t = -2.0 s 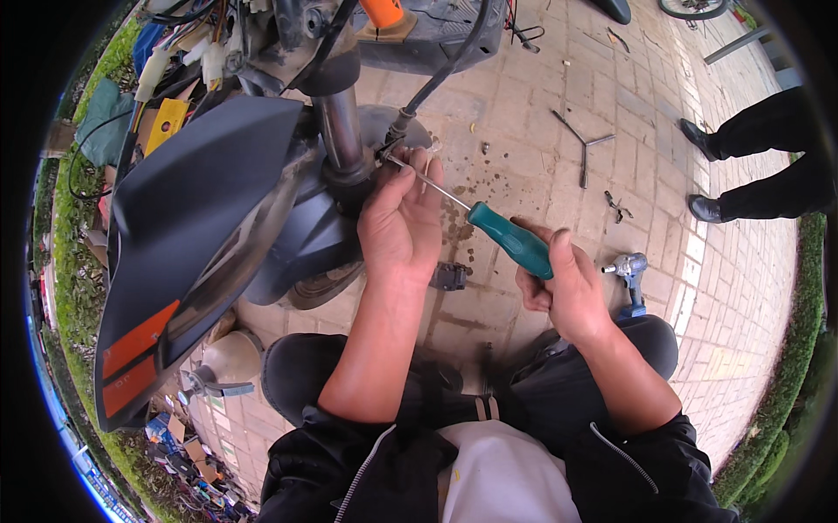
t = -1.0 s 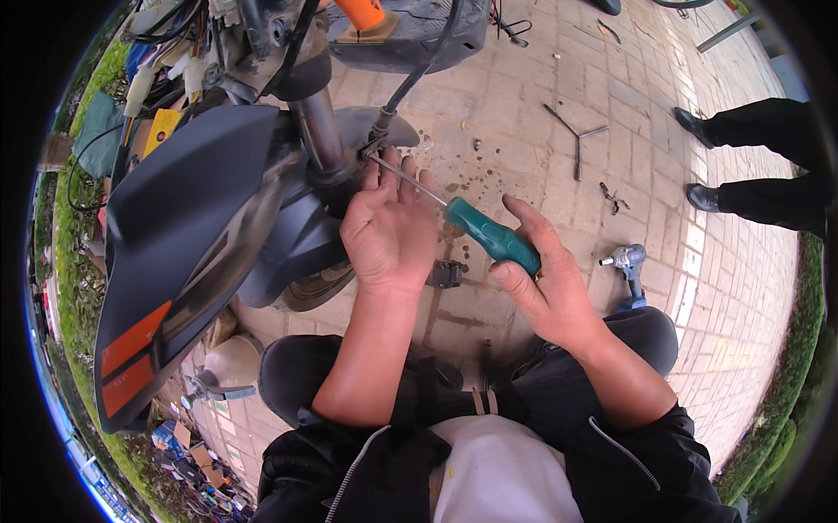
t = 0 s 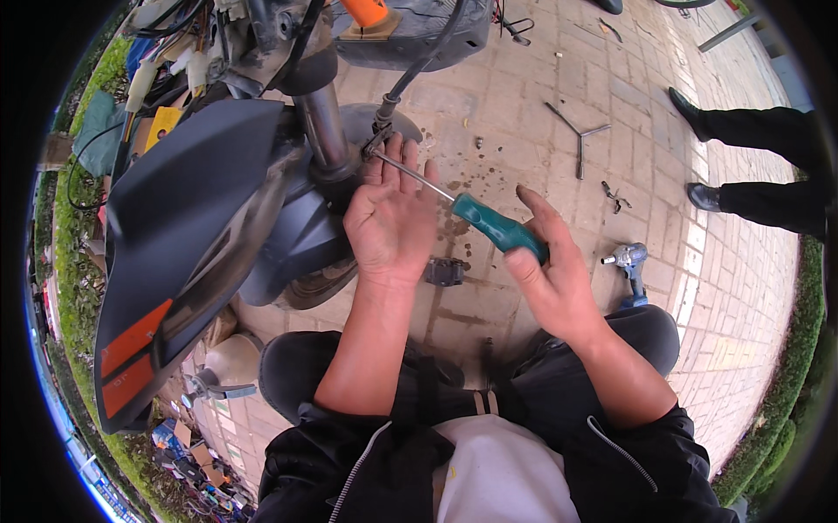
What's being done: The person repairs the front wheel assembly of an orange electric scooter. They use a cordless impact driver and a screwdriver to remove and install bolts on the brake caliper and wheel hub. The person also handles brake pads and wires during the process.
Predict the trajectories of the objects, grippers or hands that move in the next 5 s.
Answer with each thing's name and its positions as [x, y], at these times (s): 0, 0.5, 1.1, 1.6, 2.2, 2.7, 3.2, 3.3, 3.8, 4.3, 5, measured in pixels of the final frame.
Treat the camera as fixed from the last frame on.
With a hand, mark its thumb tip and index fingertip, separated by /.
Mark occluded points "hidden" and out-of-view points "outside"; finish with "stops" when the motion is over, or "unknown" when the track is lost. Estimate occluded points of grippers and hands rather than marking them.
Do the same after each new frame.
green-handled screwdriver: [471, 211] [474, 215] [475, 223] [485, 226] [511, 205] [473, 207] [483, 212] [509, 221] [641, 195] [645, 191] [681, 230]
right hand: [530, 232]/[516, 212] [529, 220]/[499, 217] [530, 227]/[506, 205] [525, 222]/[493, 207] [523, 199]/[492, 227] [470, 261]/[477, 212] [479, 251]/[480, 215] [477, 253]/[484, 234] [605, 201]/[620, 210] [619, 197]/[630, 213] [634, 224]/[642, 218]

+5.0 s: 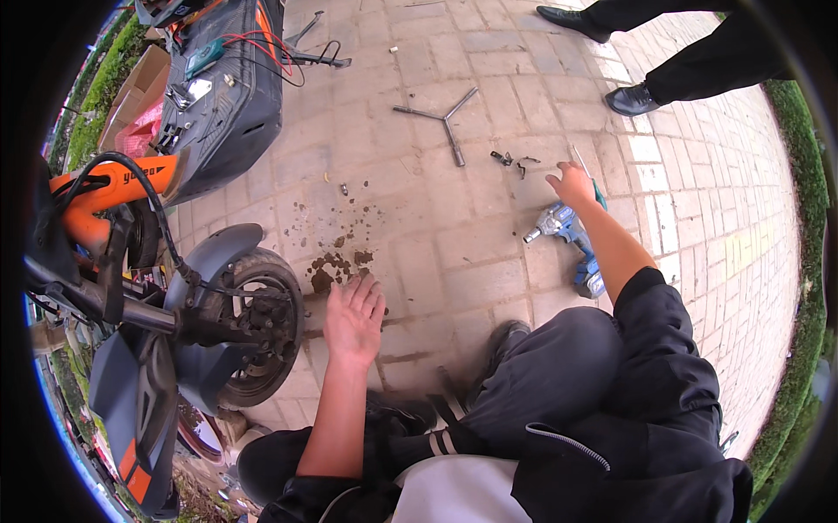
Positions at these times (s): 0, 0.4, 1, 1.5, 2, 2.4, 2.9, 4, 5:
small black metal hose bracket: [501, 158] [507, 159] [387, 258] [411, 239] [395, 271] [343, 275] [249, 283] [242, 288] [206, 290]
left hand: [335, 283]/[361, 275] [396, 277]/[413, 271] [427, 259]/[415, 251] [452, 252]/[442, 229] [448, 269]/[438, 242] [406, 256]/[377, 212] [283, 273]/[274, 247] [258, 267]/[269, 244] [219, 292]/[214, 286]
right hand: [550, 178]/[560, 165] [507, 166]/[510, 162] [423, 257]/[417, 254] [461, 266]/[433, 197] [453, 266]/[430, 228] [402, 250]/[377, 229] [300, 252]/[281, 231] [283, 261]/[297, 278] [226, 265]/[223, 252]

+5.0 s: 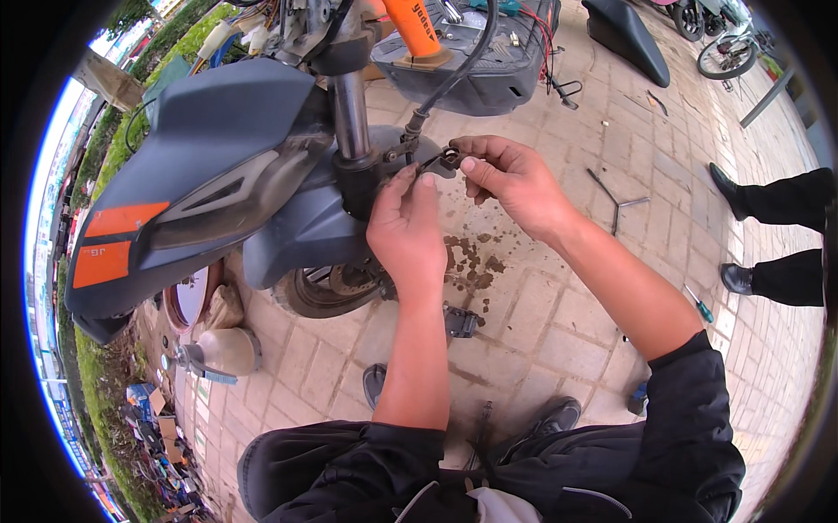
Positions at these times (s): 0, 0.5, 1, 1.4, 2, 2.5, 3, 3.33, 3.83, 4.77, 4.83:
small black metal hose bracket: [443, 160] [440, 160] [456, 162] [454, 158] [464, 175] [594, 268] [633, 301] [633, 301] [626, 295] [653, 282] [653, 282]
dark grey brake caliper: [458, 322] [458, 322] [458, 322] [458, 322] [458, 322] [458, 322] [458, 322] [458, 322] [458, 322] [460, 302] [458, 305]
left hand: [428, 176]/[418, 168] [420, 171]/[413, 166] [437, 168]/[433, 159] [426, 167]/[432, 169] [445, 175]/[452, 183] [548, 210]/[533, 209] [542, 224]/[570, 240] [540, 205]/[563, 214] [506, 230]/[518, 235] [470, 285]/[476, 286] [467, 287]/[473, 287]
right hand: [463, 161]/[453, 151] [459, 167]/[450, 152] [470, 155]/[461, 150] [476, 136]/[470, 172] [481, 167]/[476, 178] [601, 264]/[599, 263] [624, 242]/[626, 240] [624, 279]/[625, 268] [622, 304]/[629, 296] [522, 191]/[526, 193] [522, 191]/[524, 192]

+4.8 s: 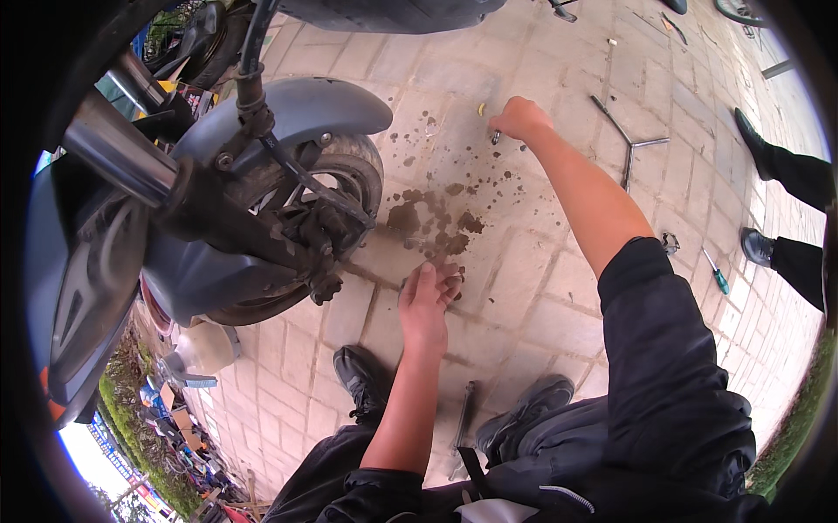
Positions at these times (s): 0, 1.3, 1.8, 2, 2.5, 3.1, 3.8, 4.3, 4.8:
dark grey brake caliper: [416, 293] [426, 295] [487, 295] [507, 297] [537, 297] [539, 300] [536, 299] [532, 299] [537, 294]
short silver bolt: [496, 136] [598, 281] [586, 317] [596, 322] [604, 329] [567, 341] hidden hidden [567, 320]
left hand: [429, 266]/[440, 260] [446, 311]/[391, 281] [487, 328]/[454, 272] [503, 329]/[478, 269] [522, 328]/[517, 267] [526, 331]/[527, 274] [526, 332]/[524, 272] [524, 330]/[520, 272] [527, 322]/[524, 262]
right hand: [502, 126]/[507, 125] [599, 271]/[604, 265] [569, 310]/[569, 303] [576, 318]/[576, 305] [585, 332]/[588, 316] [562, 347]/[564, 336] [554, 339]/[571, 331] [554, 341]/[566, 327] [672, 323]/[671, 318]

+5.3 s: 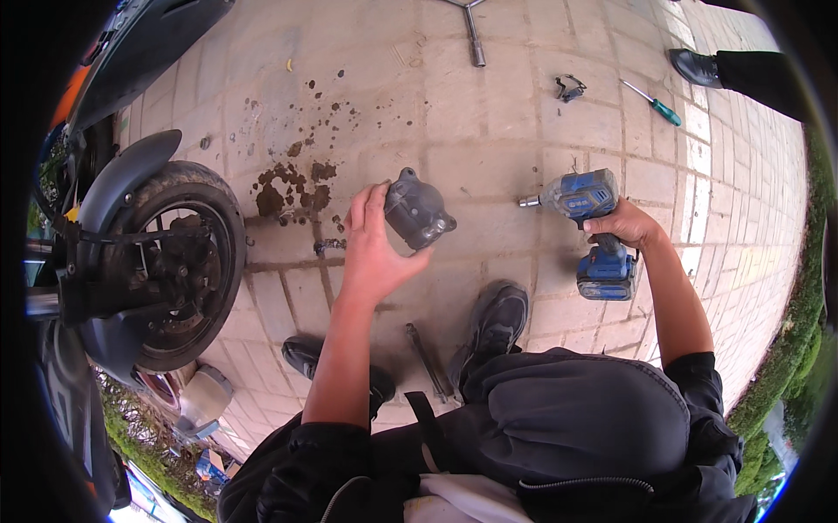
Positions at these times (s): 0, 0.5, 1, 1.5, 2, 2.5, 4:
dark grey brake caliper: [416, 212] [426, 218] [432, 224] [435, 225] [440, 227] [463, 202] [475, 184]
short silver bolt: [435, 230] [451, 234] [448, 244] [450, 246] hidden hidden hidden
blue cordless impact driver: [594, 225] [561, 235] [553, 240] [551, 238] [547, 235] [577, 191] [649, 223]
left hand: [424, 246]/[386, 184] [426, 254]/[398, 191] [429, 258]/[408, 195] [433, 259]/[410, 194] [430, 260]/[418, 202] [353, 218]/[316, 175] [366, 221]/[337, 185]
right hand: [586, 229]/[580, 204] [571, 260]/[546, 214] [560, 267]/[537, 225] [560, 266]/[534, 226] [550, 257]/[528, 214] [573, 201]/[562, 169] [502, 186]/[511, 184]

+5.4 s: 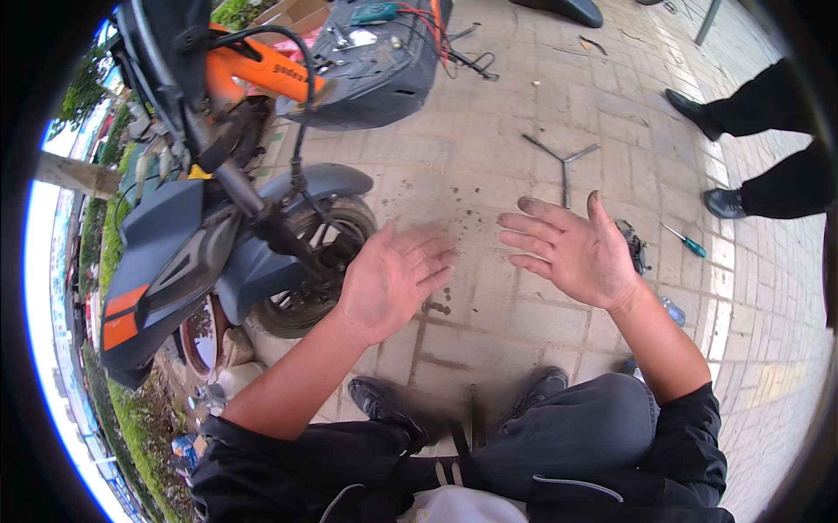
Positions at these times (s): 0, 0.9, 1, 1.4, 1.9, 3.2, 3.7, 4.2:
left hand: [393, 225]/[438, 231] [398, 258]/[410, 254] [406, 263]/[418, 257] [412, 268]/[424, 260] [398, 258]/[416, 243] [366, 269]/[395, 247] [360, 283]/[388, 259] [174, 224]/[190, 194]
right hand: [593, 194]/[521, 207] [538, 82]/outside [394, 206]/[365, 61] [375, 336]/[348, 242] [347, 31]/[362, 1] [275, 75]/[266, 58] [290, 50]/[301, 44] [304, 51]/[310, 56]

